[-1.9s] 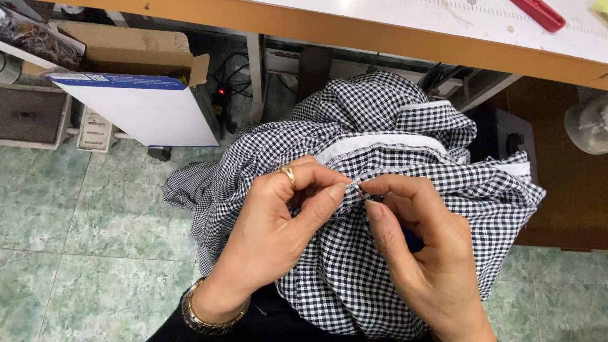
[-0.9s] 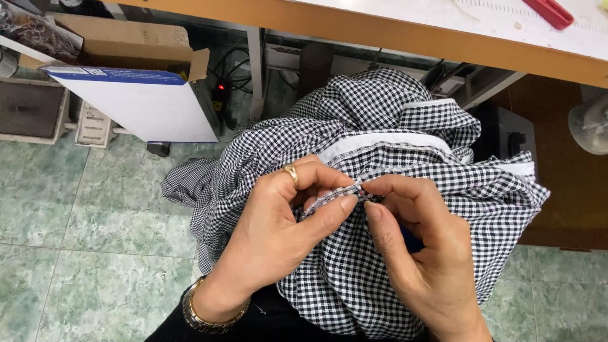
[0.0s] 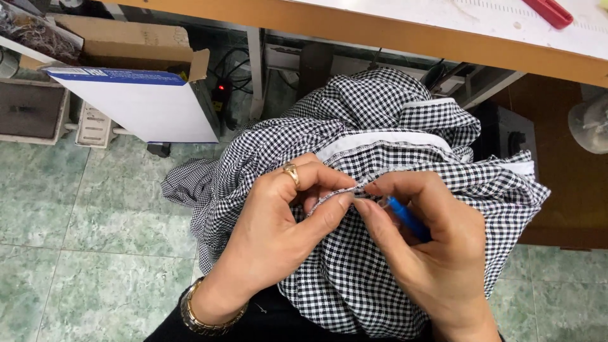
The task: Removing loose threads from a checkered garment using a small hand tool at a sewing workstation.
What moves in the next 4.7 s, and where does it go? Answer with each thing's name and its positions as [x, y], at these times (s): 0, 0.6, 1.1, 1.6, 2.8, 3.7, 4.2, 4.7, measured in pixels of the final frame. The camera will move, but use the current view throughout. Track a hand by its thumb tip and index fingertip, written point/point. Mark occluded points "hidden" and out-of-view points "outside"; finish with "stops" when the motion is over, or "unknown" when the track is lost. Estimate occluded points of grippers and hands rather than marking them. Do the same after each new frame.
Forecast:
blue-handled seam ripper: [403, 215] [496, 193] [454, 216] [414, 239] [414, 238] [410, 237] stops
right hand: [360, 204]/[375, 193] [463, 175]/[472, 182] [399, 211]/[382, 186] [378, 215]/[368, 189] [377, 211]/[366, 190] [373, 212]/[367, 188] stops

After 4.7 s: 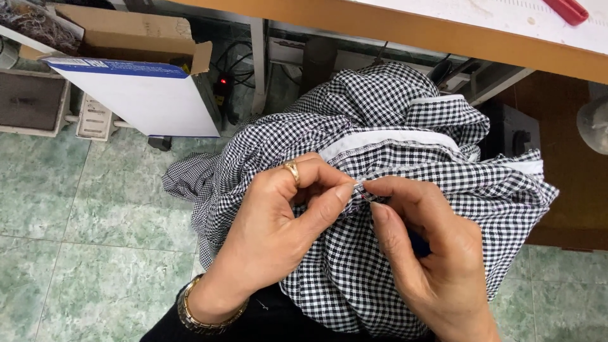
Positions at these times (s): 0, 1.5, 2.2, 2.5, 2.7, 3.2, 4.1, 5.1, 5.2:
black-and-white checkered garment: [364, 202] [363, 202] [363, 206] [364, 208] [366, 208] [374, 205] [411, 204] [435, 211] [434, 211]
blue-handled seam ripper: [415, 239] [411, 238] [419, 224] [411, 225] [436, 221] [475, 204] [520, 203] [498, 212] [496, 212]
left hand: [348, 190]/[354, 200] [352, 196]/[357, 206] [352, 200]/[355, 200] [349, 208]/[359, 198] [351, 206]/[360, 195] [386, 218]/[364, 190] [400, 201]/[386, 159] [414, 132]/[403, 154] [395, 124]/[385, 150]
right hand: [377, 211]/[373, 188] [372, 208]/[370, 190] [374, 214]/[388, 195] [362, 216]/[373, 187] [391, 206]/[401, 178] [446, 184]/[440, 172] [492, 181]/[482, 168] [457, 192]/[456, 167] [456, 192]/[455, 169]

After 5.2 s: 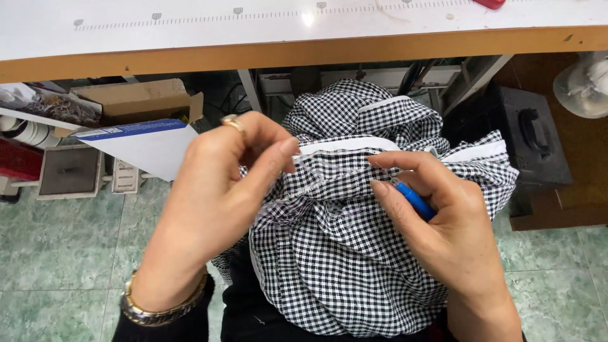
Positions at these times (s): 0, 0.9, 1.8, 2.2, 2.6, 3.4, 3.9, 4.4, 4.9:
black-and-white checkered garment: [351, 207] [317, 213] [304, 215] [301, 213] [300, 212] [304, 210] [311, 211] stops
blue-handled seam ripper: [412, 199] [389, 204] [370, 205] [370, 204] [363, 204] [348, 204] [351, 208] [358, 207] [360, 197]
left hand: [291, 141]/[294, 163] [307, 207]/[301, 179] [287, 210]/[290, 184] [243, 165]/[247, 173] [244, 168]/[249, 166] [256, 162]/[262, 176] [260, 170]/[281, 155] [232, 147]/[244, 157] [161, 166]/[163, 161]
right hand: [375, 187]/[372, 166] [354, 191]/[349, 173] [338, 193]/[332, 178] [337, 193]/[331, 177] [332, 196]/[327, 179] [315, 199]/[317, 192] [321, 203]/[320, 194] [327, 202]/[326, 196] [332, 191]/[333, 183]

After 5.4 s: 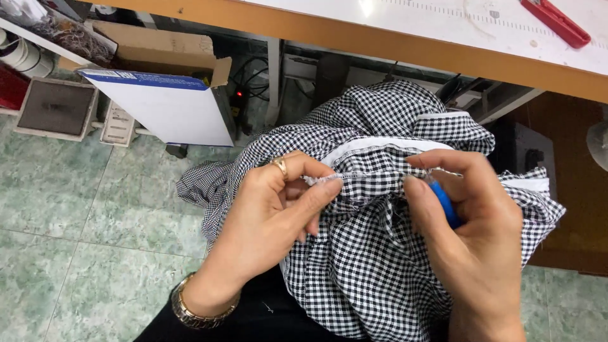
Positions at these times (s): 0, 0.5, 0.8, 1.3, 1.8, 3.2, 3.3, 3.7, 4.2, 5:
blue-handled seam ripper: [442, 200] [416, 235] [416, 234] [414, 232] [413, 233] hidden hidden hidden [426, 230] [403, 210]
left hand: [337, 184]/[338, 187] [344, 187]/[355, 180] [342, 184]/[357, 176] [343, 187]/[357, 176] [347, 192]/[359, 183] [362, 195]/[363, 197] [366, 197]/[369, 197] [354, 175]/[352, 179] [357, 191]/[363, 190] [357, 194]/[365, 188]
right hand: [409, 179]/[412, 168] [381, 206]/[371, 184] [380, 203]/[373, 179] [377, 201]/[373, 180] [376, 202]/[373, 183] [388, 222]/[384, 203] [401, 226]/[397, 212] [493, 313]/[479, 327] [388, 211]/[395, 200] [377, 196]/[386, 191]

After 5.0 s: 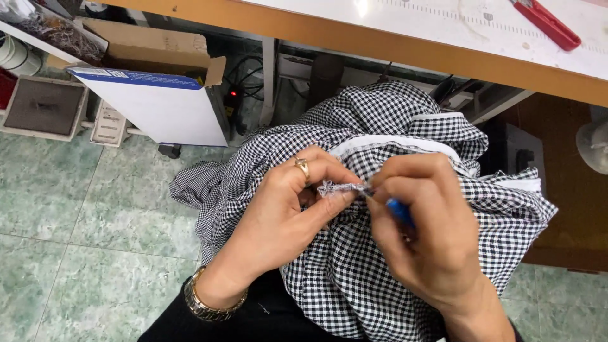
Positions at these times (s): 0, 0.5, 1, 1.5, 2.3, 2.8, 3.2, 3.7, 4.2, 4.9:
blue-handled seam ripper: [399, 210] [517, 149] [432, 212] [418, 205] [413, 242] [410, 242] [409, 241] stops
left hand: [353, 195]/[361, 188] [334, 186]/[339, 179] [346, 192]/[348, 184] [341, 188]/[355, 190] [342, 187]/[352, 183] [340, 188]/[351, 183] [340, 189]/[350, 184] [343, 188]/[347, 188] stops
right hand: [374, 197]/[383, 192] [486, 132]/[503, 134] [390, 202]/[392, 184] [389, 191]/[385, 164] [378, 210]/[369, 182] [376, 210]/[369, 181] [375, 208]/[366, 183] [370, 207]/[366, 181] stops

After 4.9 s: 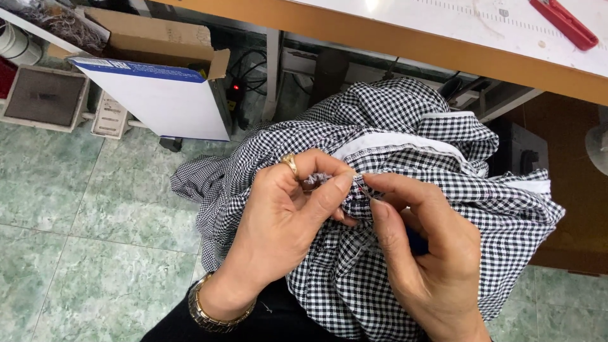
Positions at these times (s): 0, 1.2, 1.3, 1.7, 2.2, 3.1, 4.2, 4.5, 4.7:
blue-handled seam ripper: [414, 237] [412, 236] [412, 237] [418, 228] [426, 215] [443, 240] [416, 236] stops
left hand: [351, 179]/[355, 186] [351, 184]/[355, 187] [352, 185]/[358, 189] [354, 188]/[350, 188] [348, 182]/[355, 181] [335, 166]/[348, 175] [350, 181]/[355, 184] stops
right hand: [378, 205]/[374, 180] [377, 205]/[376, 180] [377, 205]/[374, 179] [386, 231]/[386, 219] [389, 194]/[390, 180] [408, 201]/[391, 181] [380, 206]/[375, 184] stops

